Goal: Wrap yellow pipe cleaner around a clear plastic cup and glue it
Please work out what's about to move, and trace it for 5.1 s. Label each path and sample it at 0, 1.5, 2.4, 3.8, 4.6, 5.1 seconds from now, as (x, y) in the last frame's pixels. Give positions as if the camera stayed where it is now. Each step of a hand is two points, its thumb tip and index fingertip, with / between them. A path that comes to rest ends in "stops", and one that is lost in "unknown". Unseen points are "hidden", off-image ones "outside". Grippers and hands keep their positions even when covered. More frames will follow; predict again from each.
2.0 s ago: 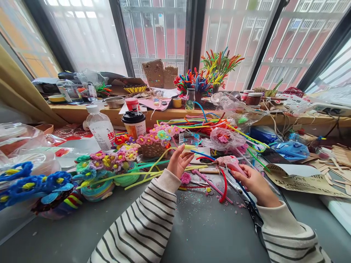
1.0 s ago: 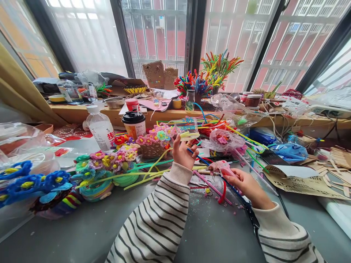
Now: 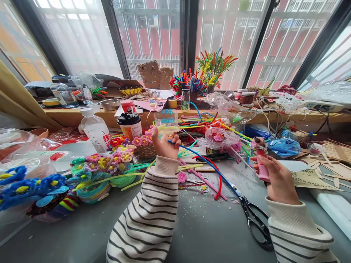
clear plastic cup with yellow pipe cleaner rim: (167, 123) (190, 158) (196, 165) stops
pink hot glue gun: (261, 155) (236, 157) (230, 160) stops
dark blue pipe cleaner: (207, 160) (162, 158) stops
left hand: (154, 127)/(169, 128) (183, 160)/(193, 162) (190, 166)/(199, 170) stops
right hand: (257, 156)/(256, 156) (230, 167)/(242, 160) (224, 170)/(237, 161) stops

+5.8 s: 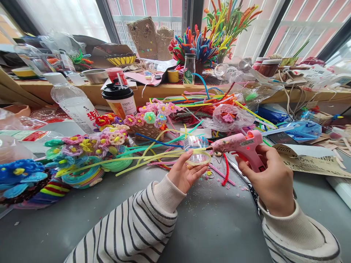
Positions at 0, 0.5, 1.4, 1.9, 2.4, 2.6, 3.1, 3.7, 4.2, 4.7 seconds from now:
clear plastic cup with yellow pipe cleaner rim: (197, 150) (196, 149) (195, 148) (191, 142) (175, 134) (175, 134) (183, 137) (194, 143) (197, 146) (196, 146)
pink hot glue gun: (241, 143) (242, 143) (241, 144) (250, 143) (266, 156) (263, 160) (263, 165) stops
left hand: (192, 151)/(200, 153) (192, 151)/(199, 152) (192, 151)/(197, 152) (191, 150)/(190, 150) (171, 138)/(180, 137) (172, 138)/(181, 138) (181, 144)/(181, 142) (186, 144)/(185, 145) (189, 146)/(183, 145) (190, 147)/(183, 145)
right hand: (235, 157)/(250, 148) (236, 157)/(252, 148) (237, 157)/(252, 148) (243, 154)/(259, 146) (261, 164)/(270, 161) (260, 166)/(266, 167) (266, 150)/(266, 148) (206, 144)/(208, 147) (197, 161)/(194, 161) (194, 164)/(196, 164)

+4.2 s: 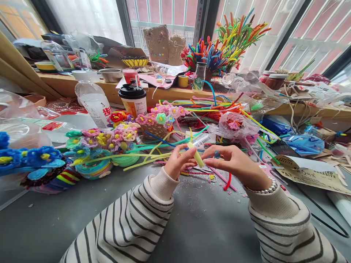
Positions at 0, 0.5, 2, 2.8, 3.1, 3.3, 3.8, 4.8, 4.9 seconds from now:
left hand: (198, 147)/(190, 146) (199, 148)/(190, 147) (197, 147)/(191, 147) (197, 147)/(191, 147) (196, 146)/(191, 147) (195, 145)/(190, 145) (203, 157)/(191, 138) (205, 160)/(195, 143) (204, 159)/(195, 143)
right hand: (205, 162)/(201, 163) (202, 165)/(203, 165) (202, 164)/(204, 166) (204, 164)/(203, 165) (204, 164)/(202, 165) (203, 162)/(202, 163) (205, 158)/(206, 158) (205, 156)/(208, 155) (205, 156)/(208, 155)

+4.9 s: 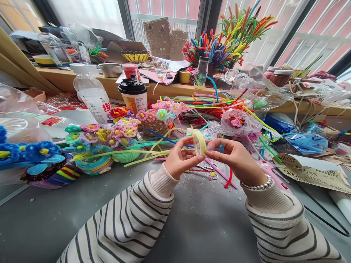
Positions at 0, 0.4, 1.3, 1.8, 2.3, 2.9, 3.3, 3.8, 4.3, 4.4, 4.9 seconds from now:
clear plastic cup with yellow pipe cleaner rim: (208, 140) (208, 141) (209, 140) (208, 141) (209, 141) (212, 139) (205, 141) (203, 141) stops
left hand: (205, 157)/(196, 140) (205, 158)/(195, 139) (206, 158)/(195, 140) (206, 158)/(195, 140) (206, 161)/(193, 135) (207, 162)/(191, 130) (206, 158)/(191, 134) stops
right hand: (206, 153)/(210, 153) (207, 154)/(210, 153) (207, 155)/(210, 154) (207, 156)/(209, 155) (214, 151)/(211, 152) (216, 146)/(213, 146) (209, 151)/(206, 151) (214, 145)/(215, 137) (207, 149)/(205, 146) stops

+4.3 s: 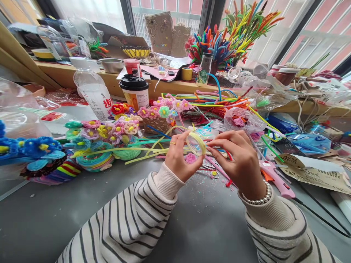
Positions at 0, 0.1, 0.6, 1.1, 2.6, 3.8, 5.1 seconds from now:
clear plastic cup with yellow pipe cleaner rim: (204, 141) (204, 141) (204, 140) (205, 137) (205, 137) (213, 144) (221, 137)
left hand: (202, 155)/(191, 133) (202, 155)/(191, 133) (202, 156)/(192, 134) (200, 155)/(184, 126) (197, 148)/(195, 132) (197, 141)/(212, 148) (202, 161)/(203, 135)
right hand: (210, 148)/(208, 145) (210, 148)/(208, 145) (212, 148)/(210, 146) (215, 145)/(215, 146) (218, 146)/(218, 149) (231, 145)/(227, 138) (245, 130)/(238, 138)

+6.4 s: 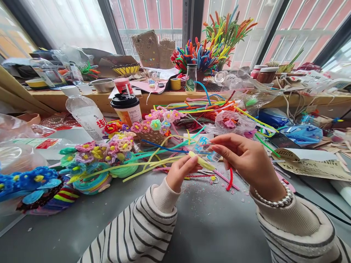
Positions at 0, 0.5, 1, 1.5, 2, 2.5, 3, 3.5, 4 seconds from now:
left hand: (197, 157)/(203, 159) (188, 146)/(206, 164) (200, 161)/(193, 145) (202, 163)/(196, 148) (202, 164)/(197, 147) (203, 165)/(198, 148) stops
right hand: (214, 149)/(211, 146) (213, 149)/(214, 151) (209, 146)/(209, 152) (208, 147)/(208, 153) (200, 162)/(197, 164) stops

